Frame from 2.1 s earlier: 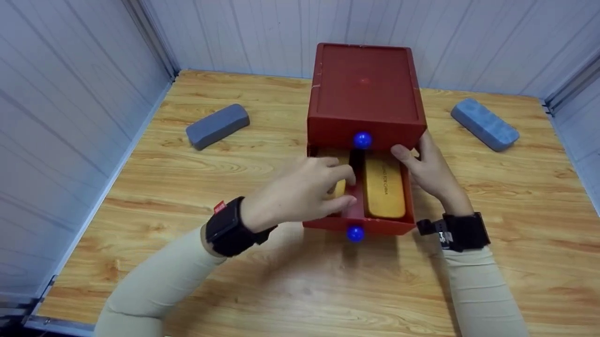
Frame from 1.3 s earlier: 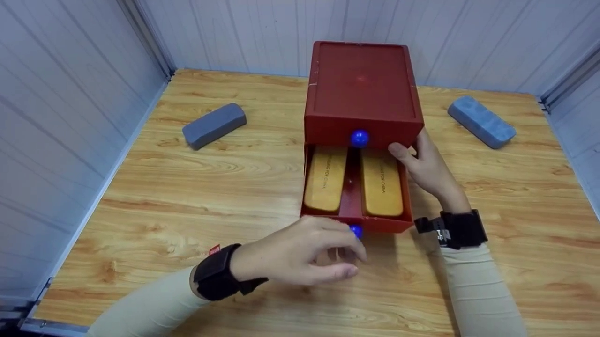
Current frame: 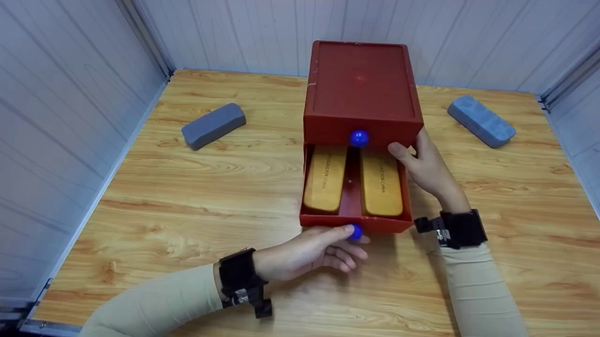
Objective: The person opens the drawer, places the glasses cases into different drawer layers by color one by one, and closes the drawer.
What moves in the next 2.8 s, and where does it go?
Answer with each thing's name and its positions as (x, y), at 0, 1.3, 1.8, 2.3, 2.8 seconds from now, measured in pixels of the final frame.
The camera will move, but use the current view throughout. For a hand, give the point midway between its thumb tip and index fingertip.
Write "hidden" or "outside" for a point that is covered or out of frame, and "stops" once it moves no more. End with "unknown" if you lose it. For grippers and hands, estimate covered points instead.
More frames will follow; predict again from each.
red drawer with blue knob: (355, 193) (356, 178) (355, 170) (355, 165) (352, 159)
left hand: (359, 234) (356, 203) (355, 188) (355, 177) (354, 166)

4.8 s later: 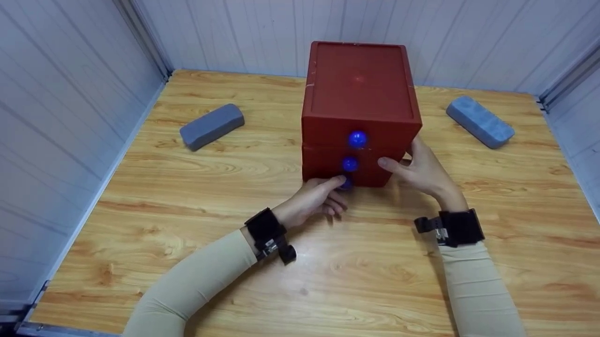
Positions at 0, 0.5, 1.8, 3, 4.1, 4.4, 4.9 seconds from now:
red drawer with blue knob: (347, 178) (347, 178) (346, 186) (347, 201) (348, 207) stops
left hand: (345, 187) (347, 183) (346, 199) (346, 234) (348, 248) (348, 261) (318, 209)

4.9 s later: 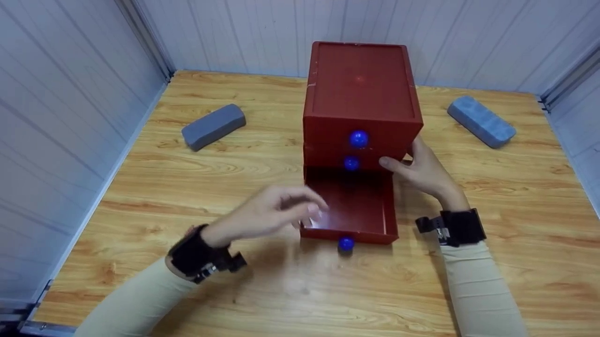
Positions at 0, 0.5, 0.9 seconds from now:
left hand: (319, 208) (271, 136) (241, 118)

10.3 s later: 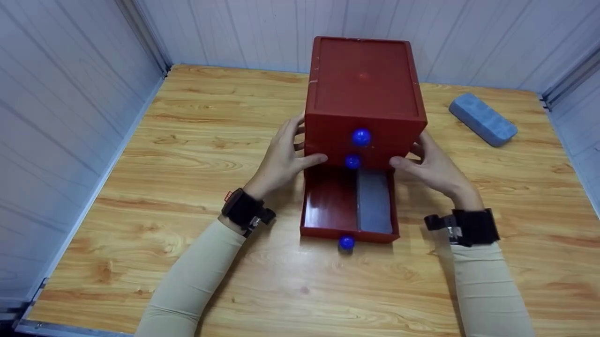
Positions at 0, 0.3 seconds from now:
right hand: (393, 137) (428, 124)

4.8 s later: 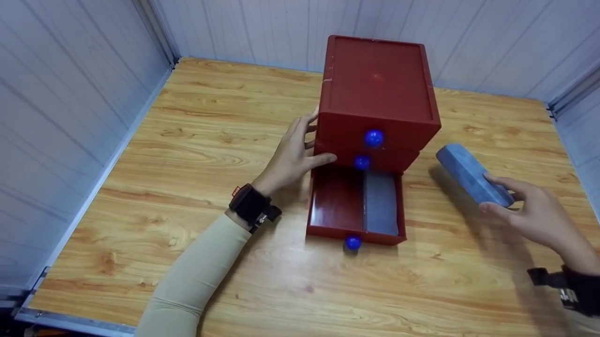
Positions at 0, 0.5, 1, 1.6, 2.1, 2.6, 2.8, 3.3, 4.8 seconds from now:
mottled blue glasses case: (474, 177) (459, 196) (407, 211) (358, 201) (349, 190) (342, 192) (338, 192) (333, 195) (325, 195)
right hand: (479, 189) (471, 209) (419, 222) (363, 207) (355, 195) (341, 197) (335, 197) (322, 198) (320, 219)

